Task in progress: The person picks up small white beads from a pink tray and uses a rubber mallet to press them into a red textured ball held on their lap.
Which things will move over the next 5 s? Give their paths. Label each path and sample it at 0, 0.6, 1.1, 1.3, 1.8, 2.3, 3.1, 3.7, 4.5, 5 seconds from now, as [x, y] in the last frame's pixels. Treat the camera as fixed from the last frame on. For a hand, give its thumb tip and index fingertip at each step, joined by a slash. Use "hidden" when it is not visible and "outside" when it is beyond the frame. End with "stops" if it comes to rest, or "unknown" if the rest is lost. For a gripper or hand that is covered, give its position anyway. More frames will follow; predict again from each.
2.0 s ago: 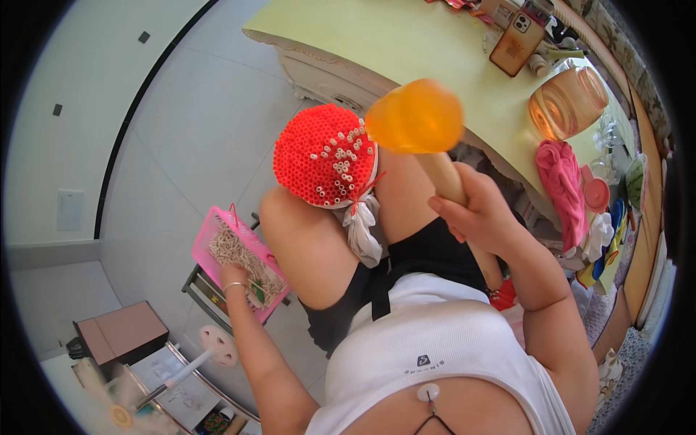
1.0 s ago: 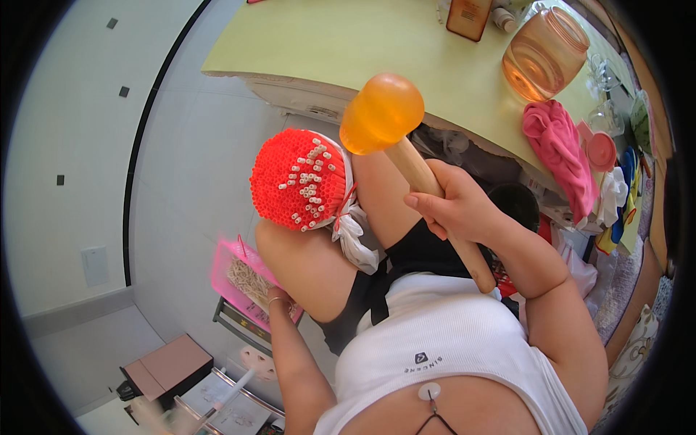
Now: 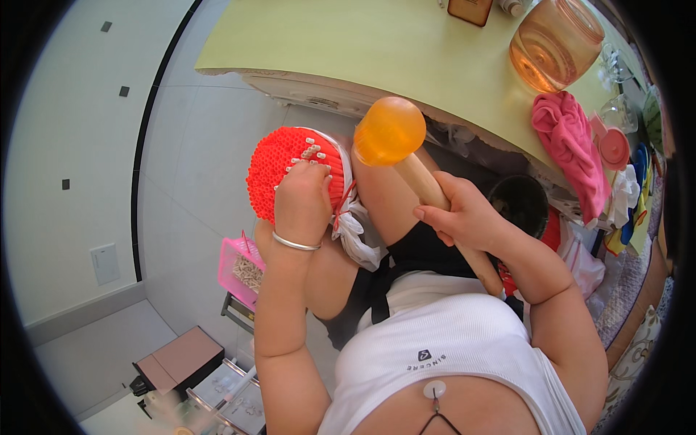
orange rubber mallet with wooden handle: [410, 167] [398, 181] [353, 188] [370, 171] [364, 167] [362, 176] [404, 178] [353, 163] [390, 180] [399, 161]
left hand: [324, 177]/[324, 171] [331, 177]/[330, 176] [230, 241]/[225, 240] [275, 277]/[271, 277] [298, 284]/[295, 284] [252, 242]/[248, 238] [323, 176]/[321, 170] [224, 249]/[223, 248] [290, 266]/[287, 270] [269, 285]/[271, 285]
right hand: [417, 213]/[428, 207] [407, 225]/[418, 218] [382, 230]/[394, 214] [383, 227]/[393, 212] [372, 223]/[391, 213] [389, 218]/[401, 209] [413, 224]/[425, 217] [383, 208]/[395, 198] [394, 222]/[406, 216] [405, 208]/[416, 201]

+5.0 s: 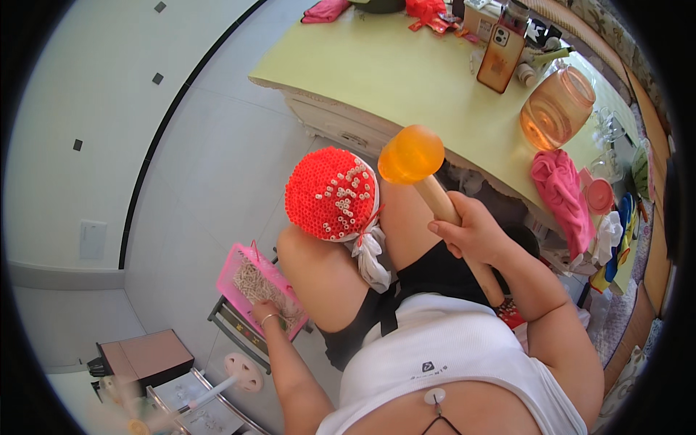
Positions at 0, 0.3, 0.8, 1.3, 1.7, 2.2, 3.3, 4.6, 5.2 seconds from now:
orange rubber mallet with wooden handle: [428, 188] [422, 189] [428, 194] [425, 198] [419, 203] [421, 204] [411, 178] [403, 186] [429, 189]
bunch of small white tube beads: hidden [269, 244] [352, 187] [351, 187] [352, 199] [351, 191] [347, 194] [325, 208] hidden
left hand: [264, 301]/[265, 302] [261, 244]/[261, 241] [349, 194]/[350, 188] [350, 196]/[352, 192] [349, 198]/[350, 194] [351, 195]/[351, 192] [343, 203]/[340, 190] [323, 206]/[321, 202] [355, 200]/[353, 196]
right hand: [429, 227]/[438, 222] [424, 227]/[438, 225] [431, 231]/[443, 228] [429, 237]/[441, 233] [425, 240]/[435, 235] [427, 241]/[434, 236] [413, 218]/[417, 208] [409, 229]/[415, 221] [431, 229]/[441, 226]

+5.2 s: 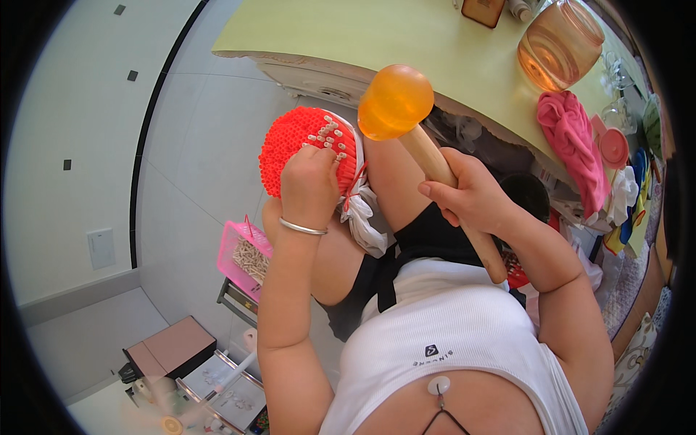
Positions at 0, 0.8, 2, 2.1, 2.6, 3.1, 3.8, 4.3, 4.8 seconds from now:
orange rubber mallet with wooden handle: [416, 141] [383, 157] [411, 169] [408, 170] [409, 167] [415, 168] [369, 174] [399, 146] [415, 156]
bunch of small white tube beads: hidden hidden hidden hidden [324, 174] [337, 166] [299, 163] [326, 173] [329, 165]
left hand: [335, 161]/[331, 157] [246, 259]/[247, 258] [274, 267]/[274, 270] [258, 267]/[257, 268] [323, 176]/[320, 169] [336, 167]/[334, 160] [304, 179]/[297, 162] [326, 172]/[322, 165] [329, 169]/[324, 166]
right hand: [423, 188]/[434, 183] [402, 201]/[409, 190] [420, 202]/[429, 198] [418, 203]/[427, 199] [419, 203]/[427, 200] [425, 206]/[434, 201] [400, 212]/[404, 189] [414, 194]/[424, 184] [426, 199]/[439, 194]

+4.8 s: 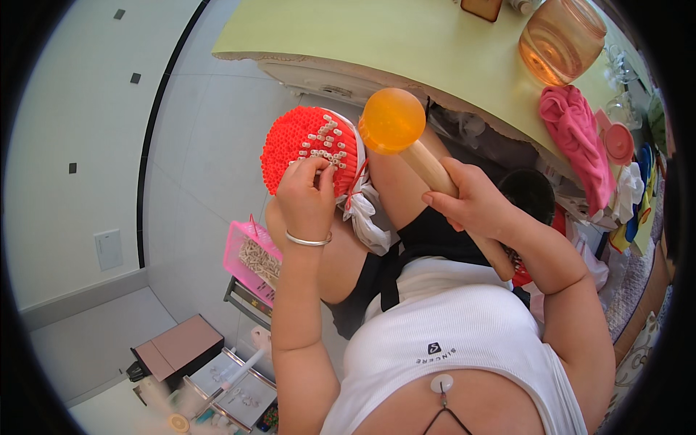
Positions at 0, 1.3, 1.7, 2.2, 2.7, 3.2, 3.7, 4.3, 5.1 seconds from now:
orange rubber mallet with wooden handle: [415, 154] [367, 156] [409, 147] [404, 159] [354, 183] [409, 143] [426, 150] [422, 158] [419, 161]
bunch of small white tube beads: [329, 164] [309, 175] [331, 165] hidden hidden hidden hidden hidden hidden
left hand: [330, 169]/[325, 166] [302, 176]/[301, 172] [325, 169]/[324, 165] [329, 168]/[327, 168] [252, 197]/[247, 196] [304, 271]/[297, 273] [284, 251]/[280, 254] [271, 260]/[271, 263] [335, 178]/[338, 172]
right hand: [427, 198]/[440, 192] [396, 197]/[406, 186] [417, 194]/[431, 189] [415, 205]/[426, 198] [383, 221]/[388, 197] [419, 187]/[426, 181] [431, 185]/[434, 179] [428, 190]/[433, 186] [425, 193]/[432, 188]

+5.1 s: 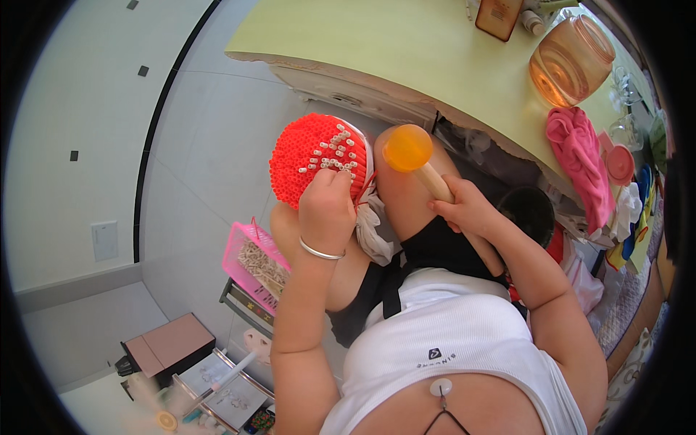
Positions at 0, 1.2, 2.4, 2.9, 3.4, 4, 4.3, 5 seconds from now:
orange rubber mallet with wooden handle: [427, 174] [425, 156] [418, 180] [368, 177] [392, 167] [413, 175] [420, 179] [381, 194]
left hand: [345, 186]/[348, 180] [302, 275]/[298, 276] [344, 185]/[344, 183] [246, 237]/[241, 236] [295, 274]/[291, 275] [343, 191]/[338, 186] [343, 187]/[341, 183] [234, 232]/[229, 227]
right hand: [431, 205]/[438, 201] [428, 203]/[437, 198] [422, 225]/[432, 220] [390, 222]/[404, 204] [404, 218]/[412, 207] [420, 219]/[426, 213] [426, 221]/[435, 214] [403, 230]/[411, 209]

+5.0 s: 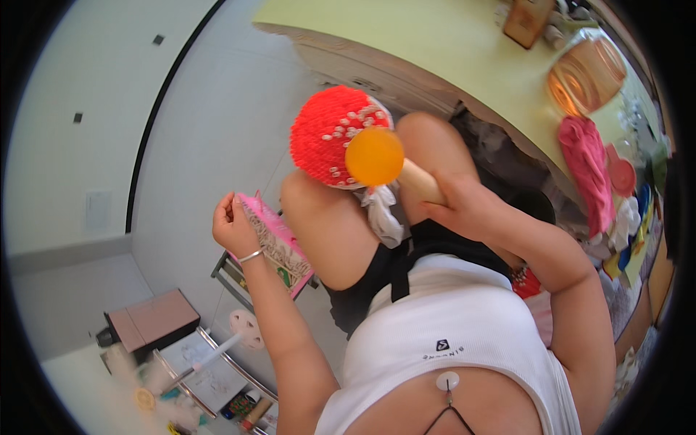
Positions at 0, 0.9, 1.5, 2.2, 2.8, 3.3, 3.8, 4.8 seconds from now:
orange rubber mallet with wooden handle: [403, 171] [438, 162] [437, 164] [413, 163] [448, 147] [444, 155] [441, 154] [431, 196]
small white tube bead: hidden [267, 203] [364, 162] hidden hidden hidden hidden hidden
left hand: [239, 201]/[235, 195] [277, 209]/[275, 209] [360, 165]/[356, 159] [323, 171]/[316, 161] [299, 260]/[294, 259] [288, 255]/[287, 255] [348, 179]/[346, 175] [278, 196]/[271, 189]
right hand: [423, 207]/[431, 189] [444, 206]/[454, 202] [441, 207]/[449, 202] [422, 221]/[432, 203] [450, 189]/[456, 184] [446, 193]/[457, 192] [443, 196]/[453, 192] [431, 231]/[437, 211]

